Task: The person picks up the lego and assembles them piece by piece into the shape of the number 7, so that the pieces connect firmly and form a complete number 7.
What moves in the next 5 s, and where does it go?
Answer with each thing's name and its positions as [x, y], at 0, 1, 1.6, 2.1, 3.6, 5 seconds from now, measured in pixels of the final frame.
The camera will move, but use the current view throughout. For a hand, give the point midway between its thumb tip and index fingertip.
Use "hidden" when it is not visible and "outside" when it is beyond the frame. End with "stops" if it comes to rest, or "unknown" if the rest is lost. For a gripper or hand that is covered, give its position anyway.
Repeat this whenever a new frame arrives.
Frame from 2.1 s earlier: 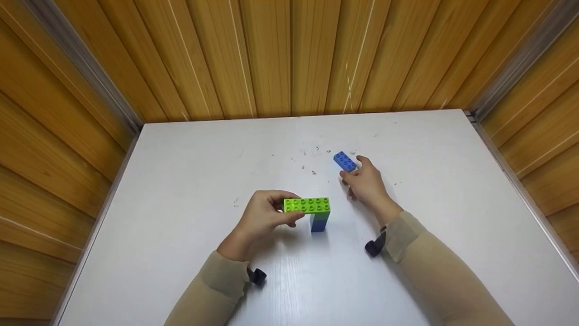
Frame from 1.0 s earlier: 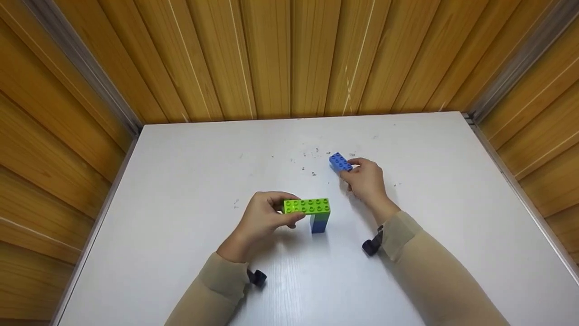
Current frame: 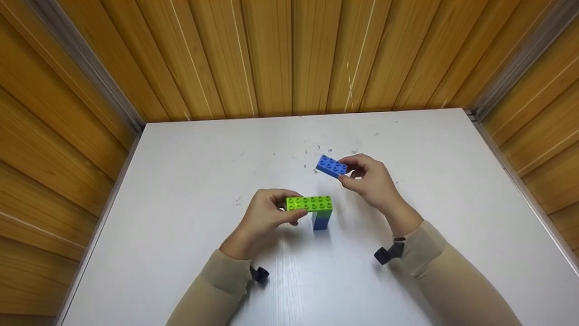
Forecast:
light blue 2x4 lego brick: [331, 167] [308, 193] [303, 197] stops
right hand: [344, 174] [322, 198] [317, 202] stops

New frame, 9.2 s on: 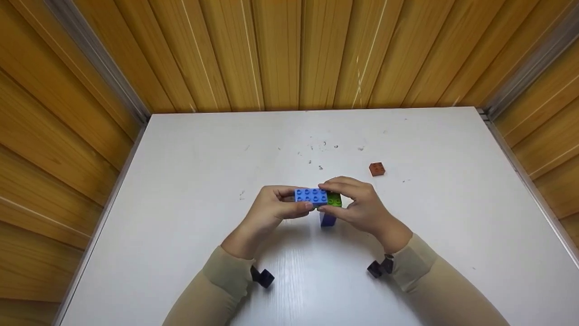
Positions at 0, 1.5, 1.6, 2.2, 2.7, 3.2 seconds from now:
right hand: [324, 202] [325, 202] [329, 196] [380, 158] [380, 171] [377, 168]

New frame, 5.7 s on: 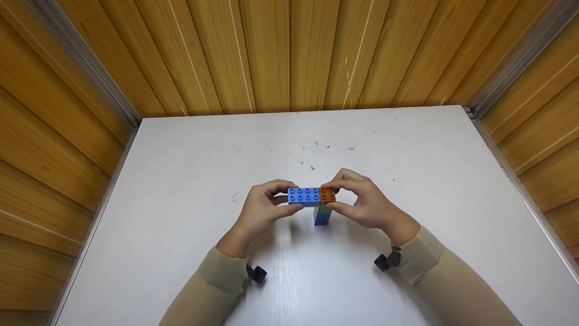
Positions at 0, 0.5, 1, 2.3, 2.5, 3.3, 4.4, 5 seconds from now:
blue and green lego column with lime plate: [323, 211] [323, 211] [325, 211] [331, 190] [329, 187] [325, 181] stops
light blue 2x4 lego brick: [304, 196] [304, 196] [306, 195] [309, 167] [308, 164] stops
brown 2x2 lego brick: [327, 196] [327, 195] [330, 194] [330, 166] [328, 163] stops
left hand: [305, 201] [305, 202] [305, 203] [303, 177] stops
right hand: [329, 202] [330, 201] [337, 203] [338, 172] [335, 169] stops

